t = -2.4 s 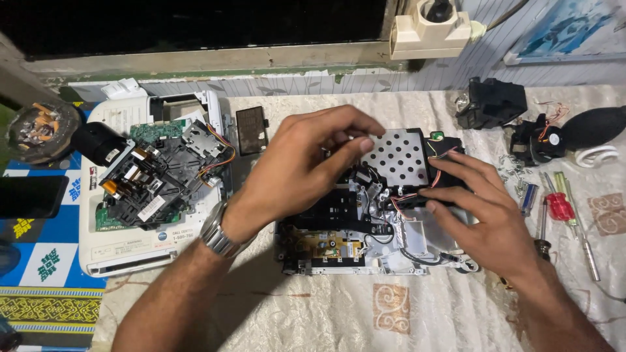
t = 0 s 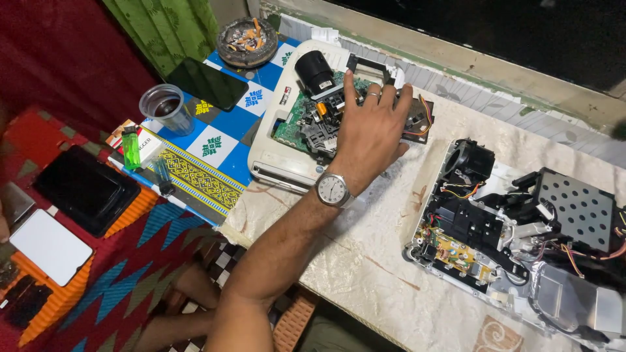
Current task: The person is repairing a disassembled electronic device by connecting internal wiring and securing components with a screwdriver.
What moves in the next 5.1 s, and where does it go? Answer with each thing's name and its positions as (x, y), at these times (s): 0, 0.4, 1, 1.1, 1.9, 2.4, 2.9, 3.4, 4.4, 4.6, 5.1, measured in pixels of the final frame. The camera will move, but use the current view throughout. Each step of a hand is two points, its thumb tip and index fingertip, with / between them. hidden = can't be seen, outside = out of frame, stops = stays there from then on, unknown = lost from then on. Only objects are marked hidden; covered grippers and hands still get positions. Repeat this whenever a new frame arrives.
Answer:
black projector optical engine with lens: (344, 117) (350, 115) (354, 117) (356, 117) (485, 166) (523, 241) (571, 249) (567, 249) (535, 226) (537, 229) (557, 238)
left hand: (402, 146)/(408, 90) (396, 151)/(401, 86) (400, 151)/(401, 77) (403, 151)/(401, 79) (474, 177)/(522, 143) (493, 278)/(561, 268) (562, 297)/(569, 281) (558, 286)/(598, 288) (503, 301)/(581, 253) (507, 309)/(585, 253) (530, 320)/(574, 257)

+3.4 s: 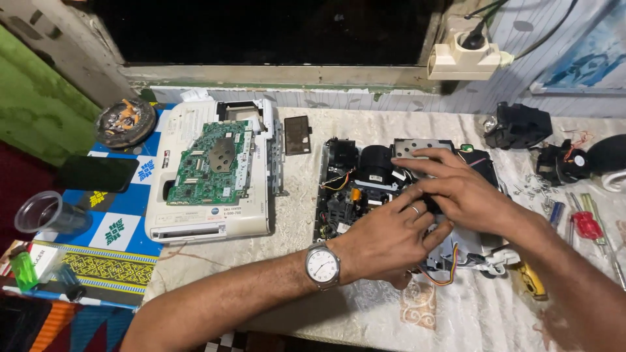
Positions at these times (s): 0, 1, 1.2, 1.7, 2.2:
left hand: (426, 232)/(447, 221) (410, 260)/(440, 197) (414, 266)/(441, 196) (423, 268)/(436, 202) (376, 227)/(375, 182)
right hand: (425, 194)/(403, 198) (431, 182)/(408, 167) (430, 183)/(406, 172) (429, 187)/(407, 178) (423, 220)/(426, 172)

